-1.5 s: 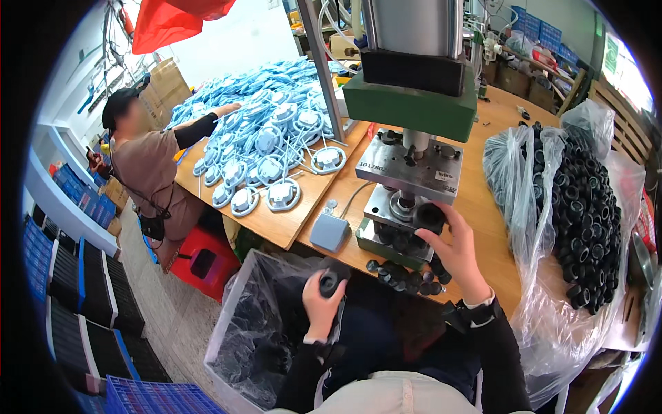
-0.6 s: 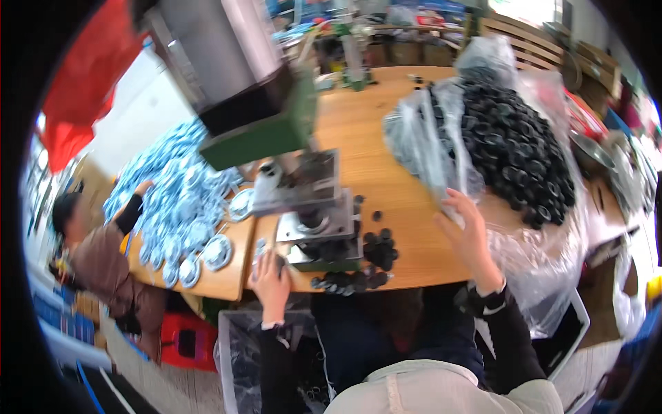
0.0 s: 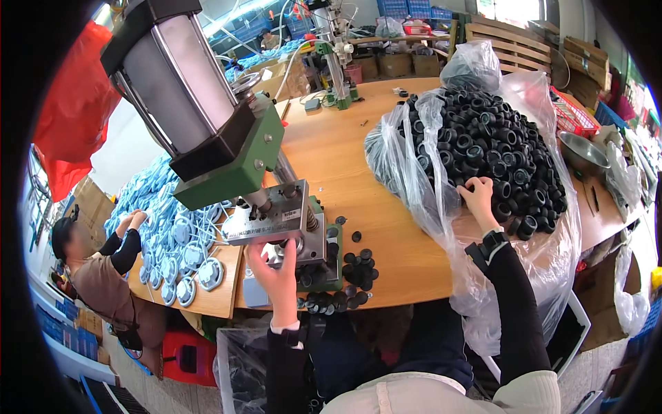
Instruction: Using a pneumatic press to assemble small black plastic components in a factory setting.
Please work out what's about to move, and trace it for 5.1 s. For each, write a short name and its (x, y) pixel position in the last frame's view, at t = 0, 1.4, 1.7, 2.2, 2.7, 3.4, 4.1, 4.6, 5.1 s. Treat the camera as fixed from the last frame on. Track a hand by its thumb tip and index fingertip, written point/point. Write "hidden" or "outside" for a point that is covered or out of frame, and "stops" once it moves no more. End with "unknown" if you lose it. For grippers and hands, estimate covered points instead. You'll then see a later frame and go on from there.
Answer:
black plastic cap: (471, 186) (288, 242) (288, 242) (288, 242) (276, 237) hidden hidden hidden hidden
black plastic cap: hidden hidden hidden (535, 224) (441, 238) (295, 238) (303, 227) hidden hidden
left hand: (288, 246)/(264, 235) (271, 296)/(259, 283) (264, 280)/(257, 269) (275, 263)/(256, 248) (294, 228)/(282, 228) (283, 354)/(264, 353) (288, 272)/(270, 261) (306, 210)/(283, 206) (289, 315)/(270, 310)
right hand: (462, 187)/(470, 187) (306, 255)/(310, 223) (494, 225)/(510, 208) (526, 230)/(536, 215) (444, 254)/(444, 222) (295, 248)/(290, 224) (532, 214)/(537, 205) (514, 226)/(521, 213) (423, 240)/(423, 208)

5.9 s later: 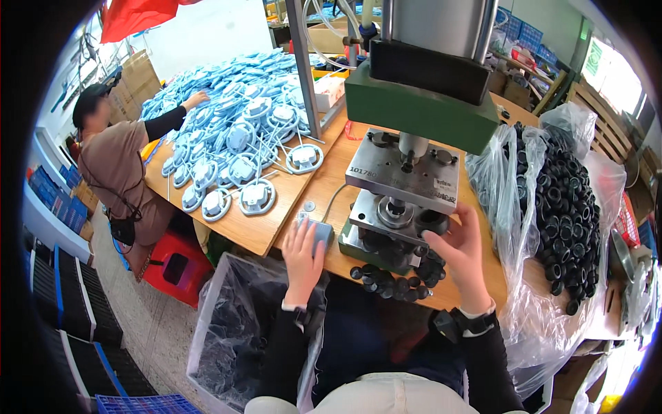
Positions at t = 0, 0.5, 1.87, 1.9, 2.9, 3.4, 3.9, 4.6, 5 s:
black plastic cap: (431, 223) (396, 213) (327, 256) (324, 265) hidden hidden hidden hidden hidden
black plastic cap: hidden hidden (474, 252) (462, 250) (390, 212) (355, 214) (321, 255) (277, 309) hidden
black plastic cap: (572, 307) (572, 307) (572, 307) (572, 307) (572, 307) (572, 307) (569, 306) (497, 244) (407, 218)
left hand: (320, 245)/(315, 227) (328, 236)/(323, 219) (336, 244)/(323, 226) (336, 258)/(325, 242) (323, 242)/(317, 226) (326, 231)/(314, 215) (357, 180)/(346, 174) (289, 304)/(276, 298) (286, 305)/(277, 299)
right hand: (426, 234)/(442, 206) (394, 226)/(410, 202) (498, 263)/(506, 240) (486, 263)/(497, 236) (385, 224)/(400, 199) (538, 280)/(551, 277) (556, 305)/(570, 301) (483, 259)/(498, 222) (395, 230)/(408, 202)

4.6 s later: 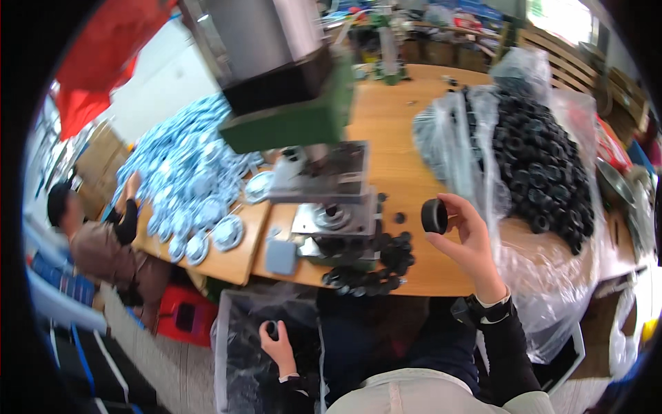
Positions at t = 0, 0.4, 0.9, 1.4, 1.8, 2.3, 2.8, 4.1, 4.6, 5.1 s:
black plastic cap: (434, 216) (333, 218) hidden hidden hidden (302, 259) hidden hidden hidden hidden
black plastic cap: hidden hidden hidden (530, 221) (530, 221) (493, 220) (346, 213) hidden (292, 277) hidden
black plastic cap: hidden hidden hidden hidden hidden hidden hidden (535, 196) (474, 202) (345, 216)
left hand: (282, 323)/(270, 321) (280, 325)/(272, 322) (302, 255)/(295, 242) (360, 220)/(332, 202) (312, 185)/(289, 183) (308, 253)/(290, 245) (286, 332)/(268, 332) (316, 195)/(305, 190) (304, 270)/(286, 258) (283, 350)/(268, 352)
right hand: (432, 235)/(441, 193) (340, 231)/(345, 201) (345, 244)/(357, 214) (528, 230)/(550, 219) (521, 231)/(539, 218) (483, 237)/(501, 209) (345, 229)/(349, 200) (518, 210)/(522, 203) (516, 217)/(525, 210) (350, 233)/(355, 207)

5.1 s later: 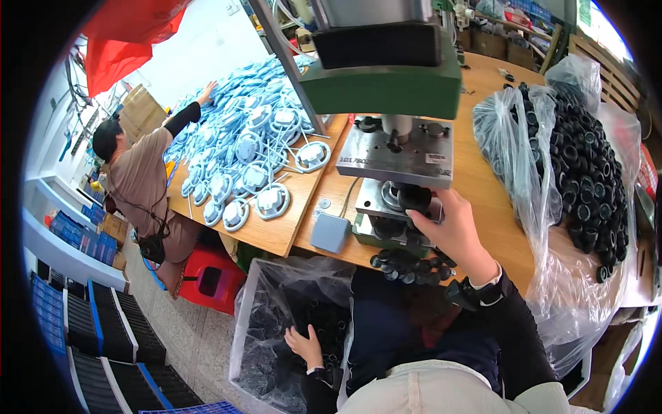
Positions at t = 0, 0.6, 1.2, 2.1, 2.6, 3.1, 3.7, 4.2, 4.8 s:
black plastic cap: (414, 197) (393, 191) (393, 191) (329, 292) hidden hidden hidden hidden hidden
black plastic cap: hidden hidden (570, 234) (469, 215) (401, 191) (366, 194) (355, 221) (343, 250) hidden
black plastic cap: hidden hidden hidden (570, 258) (570, 258) (580, 248) (569, 251) (427, 203) (398, 195)
left hand: (309, 326)/(293, 326) (346, 229)/(341, 215) (382, 196)/(363, 172) (340, 290)/(320, 279) (316, 276)/(307, 268) (332, 229)/(328, 214) (386, 176)/(370, 168) (358, 247)/(333, 237) (335, 242)/(324, 225)
right hand: (412, 215)/(421, 189) (455, 250)/(477, 212) (572, 241)/(580, 231) (473, 233)/(482, 204) (396, 207)/(401, 177) (563, 247)/(579, 237) (561, 264)/(568, 237) (425, 219)/(436, 190) (408, 227)/(423, 185)

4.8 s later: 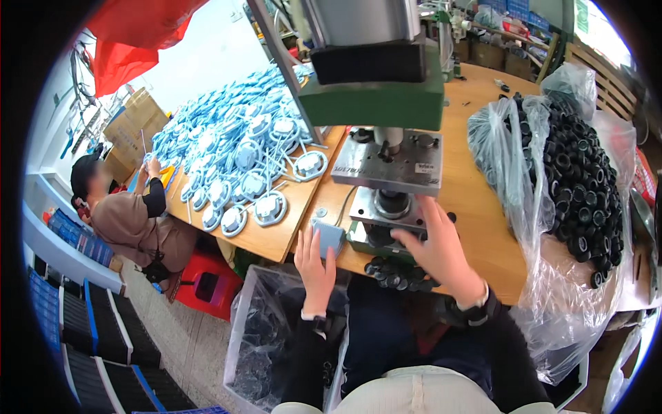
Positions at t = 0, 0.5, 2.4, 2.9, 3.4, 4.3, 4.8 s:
black plastic cap: (598, 279) (597, 277) (394, 199) (381, 196) (369, 194) hidden hidden
black plastic cap: hidden hidden hidden (555, 224) (560, 247) (391, 200) (391, 200)
left hand: (329, 250)/(318, 233) (320, 235)/(316, 219) (338, 241)/(331, 228) (328, 239)/(321, 222) (386, 184)/(375, 179) (323, 252)/(311, 237) (326, 231)/(319, 216)
right hand: (401, 235)/(416, 193) (583, 275)/(597, 273) (400, 228)/(420, 189) (548, 227)/(558, 218) (562, 258)/(562, 235) (393, 224)/(403, 184) (552, 230)/(561, 222)

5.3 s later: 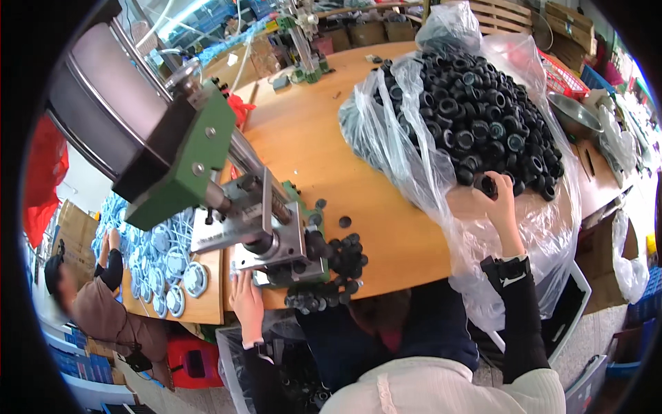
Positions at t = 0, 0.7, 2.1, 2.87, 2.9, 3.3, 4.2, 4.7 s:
black plastic cap: (259, 243) (244, 243) hidden hidden hidden hidden hidden hidden
black plastic cap: (487, 186) (423, 249) (267, 239) (259, 265) (258, 276) hidden hidden hidden
black plastic cap: hidden (494, 181) (504, 182) (323, 240) (306, 242) (262, 238) (250, 248) (244, 281)
black plastic cap: hidden hidden hidden (462, 215) (462, 215) (462, 215) (468, 210) (378, 219)
left hand: (252, 283)/(249, 271) (258, 228)/(242, 226) (250, 276)/(244, 264) (266, 254)/(248, 251) (266, 266)/(247, 263) (257, 314)/(237, 309) (258, 233)/(242, 223) (265, 269)/(243, 264)
right hand: (478, 192)/(489, 174) (408, 267)/(422, 228) (495, 192)/(510, 182) (337, 255)/(339, 213) (318, 257)/(319, 217) (267, 247)/(265, 220) (468, 213)/(467, 198) (380, 237)/(380, 193)

